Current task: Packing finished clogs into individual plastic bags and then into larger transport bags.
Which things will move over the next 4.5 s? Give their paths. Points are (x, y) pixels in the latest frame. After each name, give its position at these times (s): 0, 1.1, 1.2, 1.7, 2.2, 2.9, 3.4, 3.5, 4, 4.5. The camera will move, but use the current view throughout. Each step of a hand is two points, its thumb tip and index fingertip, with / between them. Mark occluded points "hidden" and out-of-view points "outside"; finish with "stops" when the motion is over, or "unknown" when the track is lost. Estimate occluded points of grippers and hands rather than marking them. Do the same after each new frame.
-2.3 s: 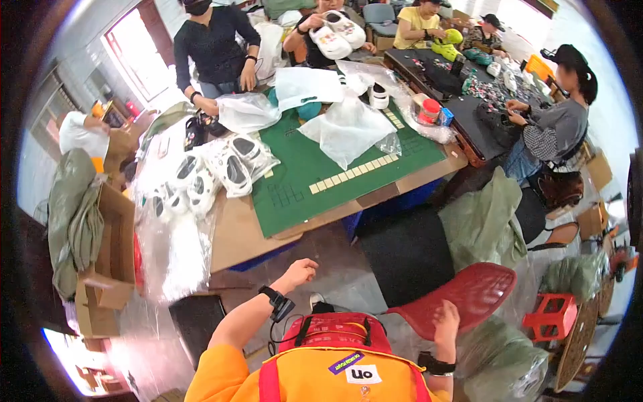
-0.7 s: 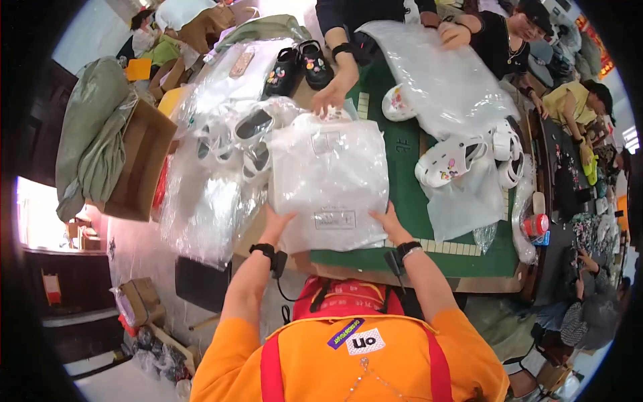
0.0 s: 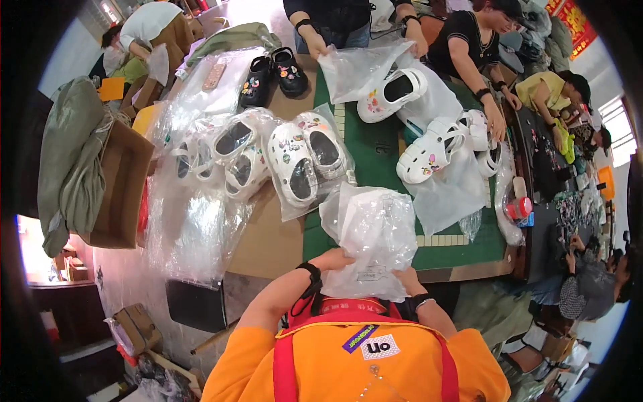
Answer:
stack of frosted plastic bags: (370, 239) (364, 227) (360, 244) stops
bagged pair of white clogs: (306, 158) (306, 158) (306, 158) (310, 152) (302, 156) (370, 185) (364, 198) (365, 197) (365, 193) (369, 193)
left hand: (352, 259)/(343, 256) (333, 234)/(336, 222) (328, 210)/(329, 197) (303, 185)/(278, 176) (273, 184)/(276, 176) (327, 208)/(329, 194) (330, 238)/(331, 223) (341, 263)/(349, 254) (345, 233)/(347, 215) (363, 216)/(358, 206)
right hand: (391, 270)/(393, 262) (393, 278)/(393, 259) (394, 270)/(394, 256) (383, 263)/(394, 235) (381, 255)/(388, 235) (419, 197)/(408, 191) (382, 253)/(399, 229) (387, 257)/(391, 235) (384, 250)/(388, 247) (386, 252)/(390, 248)

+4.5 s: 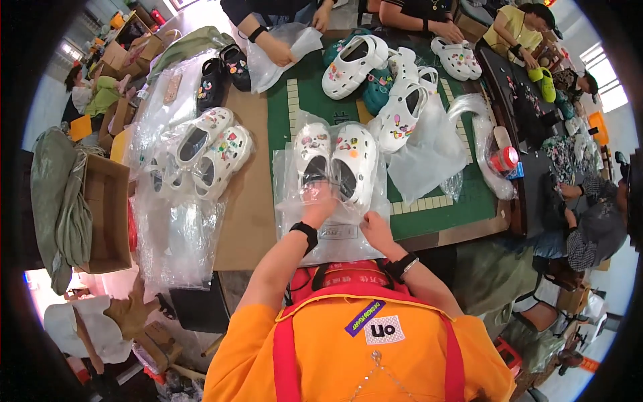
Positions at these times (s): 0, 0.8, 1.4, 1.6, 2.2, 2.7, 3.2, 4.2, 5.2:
bagged pair of white clogs: (335, 166) (308, 163) (323, 168) (329, 164) (329, 166) stops
left hand: (331, 190)/(325, 181) (300, 179)/(296, 170) (326, 183)/(309, 170) (327, 174)/(317, 169) (315, 218)/(316, 202) (277, 212)/(276, 199) (274, 217)/(277, 213) (364, 235)/(366, 231) (268, 219)/(269, 216)
right hand: (362, 223)/(367, 219) (344, 220)/(341, 210) (353, 234)/(354, 226) (357, 229)/(359, 223) (365, 228)/(363, 228) (369, 225)/(368, 230) (377, 225)/(378, 230) (371, 231)/(371, 223) (383, 225)/(384, 217)

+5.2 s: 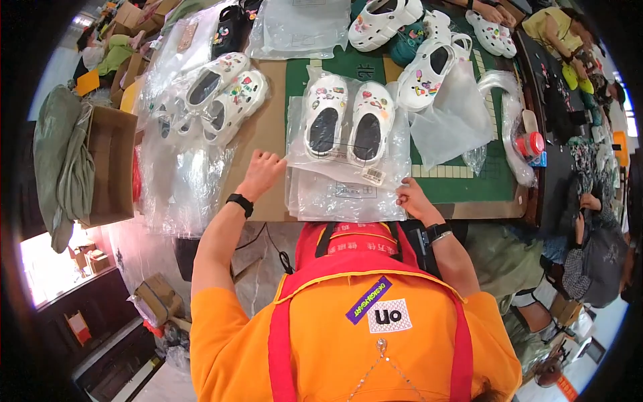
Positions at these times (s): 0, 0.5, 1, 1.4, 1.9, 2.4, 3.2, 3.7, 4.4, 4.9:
bagged pair of white clogs: (348, 123) (350, 123) (346, 120) (321, 120) (263, 158) (253, 171) hidden hidden hidden hidden
left hand: (279, 168)/(280, 165) (310, 147)/(298, 137) (315, 151)/(314, 150) (294, 159)/(296, 159) (253, 196)/(255, 194) (238, 218)/(225, 209) (281, 341)/(278, 335) (324, 377)/(322, 372) (373, 381)/(375, 375) (404, 361)/(405, 355)
right hand: (399, 189)/(401, 181) (368, 164)/(372, 166) (359, 172)/(357, 163) (351, 173)/(361, 155) (303, 198)/(305, 180) (289, 188)/(289, 188) (238, 251)/(234, 245) (252, 321)/(248, 323) outside outside

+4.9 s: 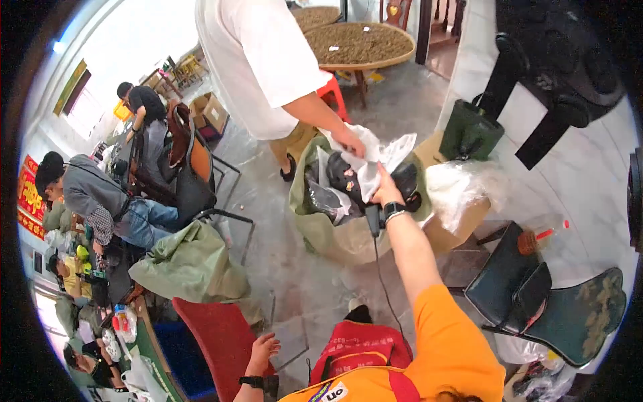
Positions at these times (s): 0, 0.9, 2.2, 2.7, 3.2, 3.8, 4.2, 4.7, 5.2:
single translucent plastic bag: (377, 156) (354, 115) (461, 140) (489, 161) (414, 124) (413, 132) (403, 150) outside outside
pair of black clogs with charms: (367, 179) (367, 179) (367, 179) (364, 189) (361, 186) (355, 167) (309, 180) (250, 389) outside
left hand: (272, 340)/(273, 336) (310, 247)/(296, 237) (442, 177)/(444, 177) (380, 200)/(367, 206) (387, 205)/(379, 203) (377, 197)/(355, 185) (348, 212)/(315, 193) (303, 399)/(254, 398) outside
right hand: (377, 159)/(366, 165) (320, 187)/(320, 179) (524, 167)/(522, 163) (520, 202)/(516, 193) (397, 177)/(382, 153) (402, 163)/(378, 141) (341, 146)/(319, 121) (236, 378)/(204, 355) outside

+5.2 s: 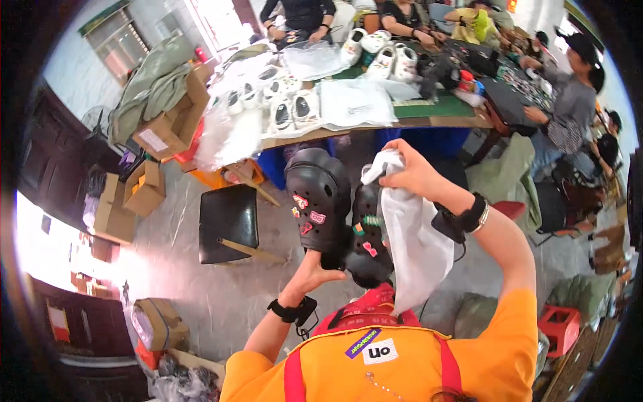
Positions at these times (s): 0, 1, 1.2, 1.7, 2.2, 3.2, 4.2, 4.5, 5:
single translucent plastic bag: (414, 236) (409, 106) (415, 83) (405, 36) (377, 73) (387, 68) (386, 61) (390, 58) (394, 62)
pair of black clogs with charms: (340, 216) (367, 87) (367, 79) (345, 78) (316, 74) (344, 105) (355, 96) (350, 99) (352, 93)
left hand: (347, 279)/(335, 228) (359, 107)/(354, 103) (350, 90)/(343, 93) (335, 80)/(329, 83) (303, 77)/(301, 78) (332, 93)/(337, 91) (336, 92)/(342, 90) (338, 88)/(344, 90) (337, 81)/(343, 80)
right hand: (384, 181)/(385, 152) (401, 63)/(404, 58) (420, 29)/(409, 38) (421, 55)/(423, 55) (369, 99)/(370, 106) (374, 75)/(357, 85) (388, 83)/(381, 71) (380, 82)/(375, 72) (379, 83)/(376, 72)

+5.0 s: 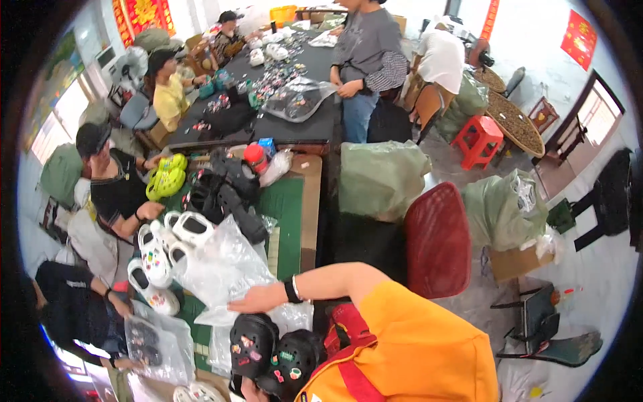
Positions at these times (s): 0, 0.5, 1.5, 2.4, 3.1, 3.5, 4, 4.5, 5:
single translucent plastic bag: (223, 269) (228, 282) (245, 281) (255, 276) (259, 276) (289, 271) (389, 263) (389, 263) hidden
pair of black clogs with charms: (273, 357) (273, 345) (264, 350) (267, 343) (266, 335) (297, 344) (297, 344) hidden hidden
chair with red back and black seat: (410, 246) (410, 246) (410, 246) (410, 246) (410, 246) (423, 252) (433, 245) (447, 244) (479, 242)
left hand: (255, 374)/(249, 363) (260, 363)/(253, 358) (256, 359)/(246, 355) (270, 355)/(260, 345) (261, 363)/(250, 354) (289, 326)/(287, 323) (410, 295)/(406, 294) (424, 280)/(422, 280) (491, 260)/(494, 255)
right hand: (254, 308)/(234, 305) (278, 308)/(247, 318) (272, 337)/(252, 338) (282, 337)/(273, 330) (347, 305)/(338, 291) (465, 258)/(476, 244) (450, 264)/(452, 247) (454, 261)/(457, 248) (496, 268)/(501, 267)

